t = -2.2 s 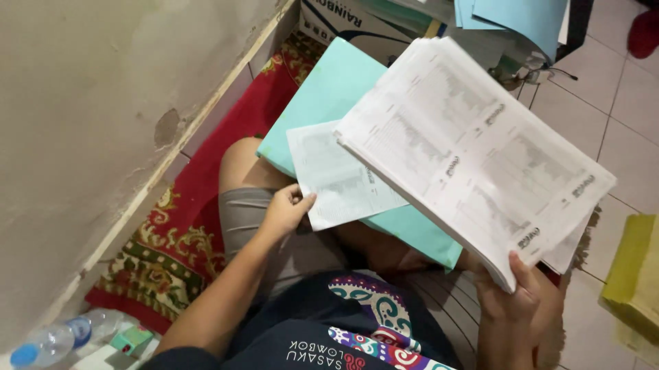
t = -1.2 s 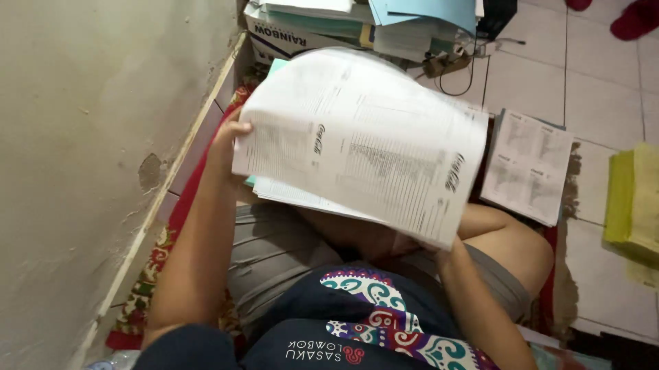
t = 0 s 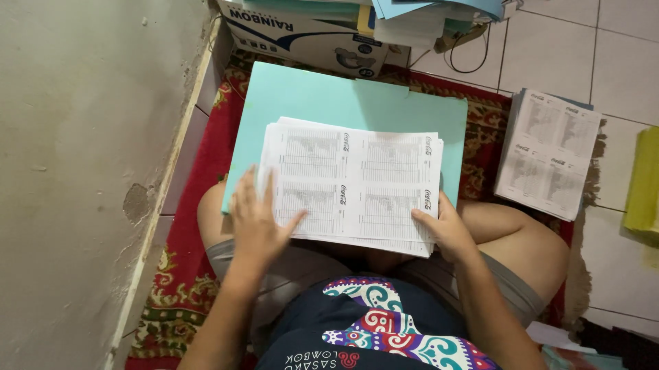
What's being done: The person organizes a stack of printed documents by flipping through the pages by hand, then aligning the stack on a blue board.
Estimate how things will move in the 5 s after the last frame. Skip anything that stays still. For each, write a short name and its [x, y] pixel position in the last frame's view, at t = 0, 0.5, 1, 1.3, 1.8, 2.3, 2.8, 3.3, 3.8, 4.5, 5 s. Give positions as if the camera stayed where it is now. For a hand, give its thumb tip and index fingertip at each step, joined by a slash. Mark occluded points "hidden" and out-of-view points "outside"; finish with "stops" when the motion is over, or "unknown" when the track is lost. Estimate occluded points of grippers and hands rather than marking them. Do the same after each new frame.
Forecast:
stack of white printed documents: [350, 186] [375, 184] [368, 127] [338, 173] [371, 179] [386, 186] [376, 164] [380, 194] [390, 167] [386, 150] [385, 190]
left hand: [309, 217]/[280, 173] [358, 210]/[380, 190] [298, 169]/[282, 160] [312, 194]/[288, 195] [312, 185]/[298, 174] [313, 205]/[280, 175] [323, 180]/[324, 141] [312, 196]/[272, 165] [311, 185]/[302, 149] [329, 171]/[325, 145] [315, 183]/[280, 152]
right hand: [412, 209]/[421, 190] [446, 201]/[438, 183] [452, 216]/[424, 195] [393, 214]/[413, 191] [436, 165]/[440, 170] [445, 207]/[457, 192] [425, 184]/[429, 161] [439, 210]/[450, 199] [434, 202]/[449, 180] [422, 175]/[435, 154] [455, 204]/[479, 177]

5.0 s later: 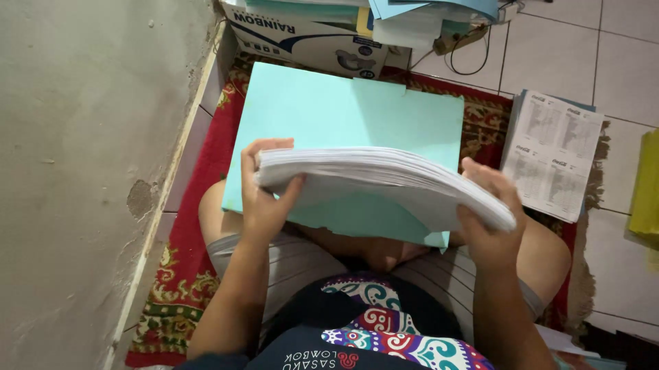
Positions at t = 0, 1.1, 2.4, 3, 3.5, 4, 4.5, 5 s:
stack of white printed documents: [381, 183] [380, 150] [390, 139] [380, 150] [379, 183] [379, 150] [382, 180] [402, 130]
left hand: [311, 176]/[277, 146] [312, 166]/[290, 138] [310, 179]/[307, 155] [318, 166]/[309, 140] [302, 188]/[280, 141] [329, 165]/[336, 146] [308, 185]/[284, 142] [316, 180]/[310, 155]
right hand: [451, 198]/[474, 171] [426, 181]/[452, 161] [442, 187]/[455, 186] [420, 172]/[438, 166] [451, 205]/[479, 161] [418, 170]/[424, 166] [450, 191]/[471, 163] [454, 193]/[477, 194]

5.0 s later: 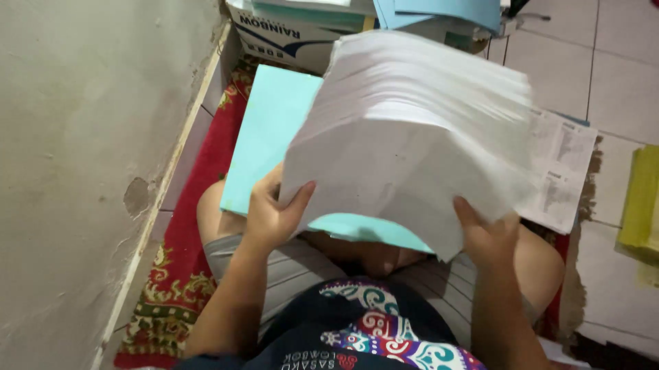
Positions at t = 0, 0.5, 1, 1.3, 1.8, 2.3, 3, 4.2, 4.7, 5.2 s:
stack of white printed documents: [404, 139] [385, 156] [398, 161] [386, 175] [406, 142] [385, 148] [380, 178] [385, 180] [389, 141] [390, 166]
left hand: [319, 184]/[313, 159] [318, 177]/[300, 148] [313, 207]/[290, 161] [313, 179]/[291, 140] [322, 186]/[314, 159] [325, 169]/[306, 147] [304, 189]/[281, 140] [308, 176]/[283, 132] [334, 151]/[332, 128] [320, 177]/[299, 138]
right hand: [453, 202]/[475, 205] [439, 177]/[455, 178] [471, 215]/[486, 205] [447, 189]/[467, 167] [451, 202]/[463, 206] [440, 174]/[459, 162] [453, 200]/[483, 162] [460, 191]/[472, 178] [428, 159]/[443, 166] [447, 185]/[457, 184]

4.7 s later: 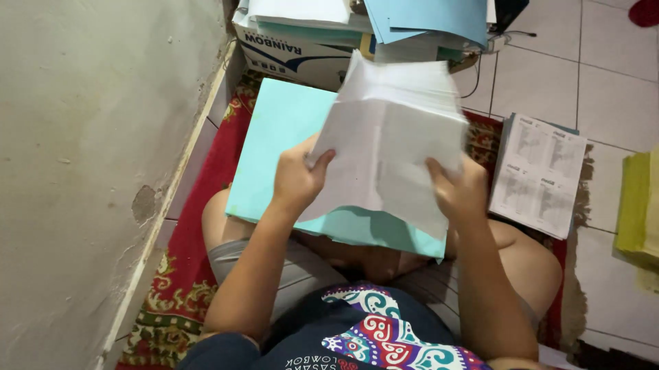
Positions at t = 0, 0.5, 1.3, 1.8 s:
stack of white printed documents: [386, 144] [388, 168] [381, 179] [398, 147]
left hand: [335, 153]/[333, 132] [322, 178]/[302, 143] [318, 179]/[290, 139] [319, 169]/[317, 145]
right hand: [424, 161]/[438, 167] [443, 186]/[453, 187] [451, 189]/[467, 169] [448, 186]/[468, 182]

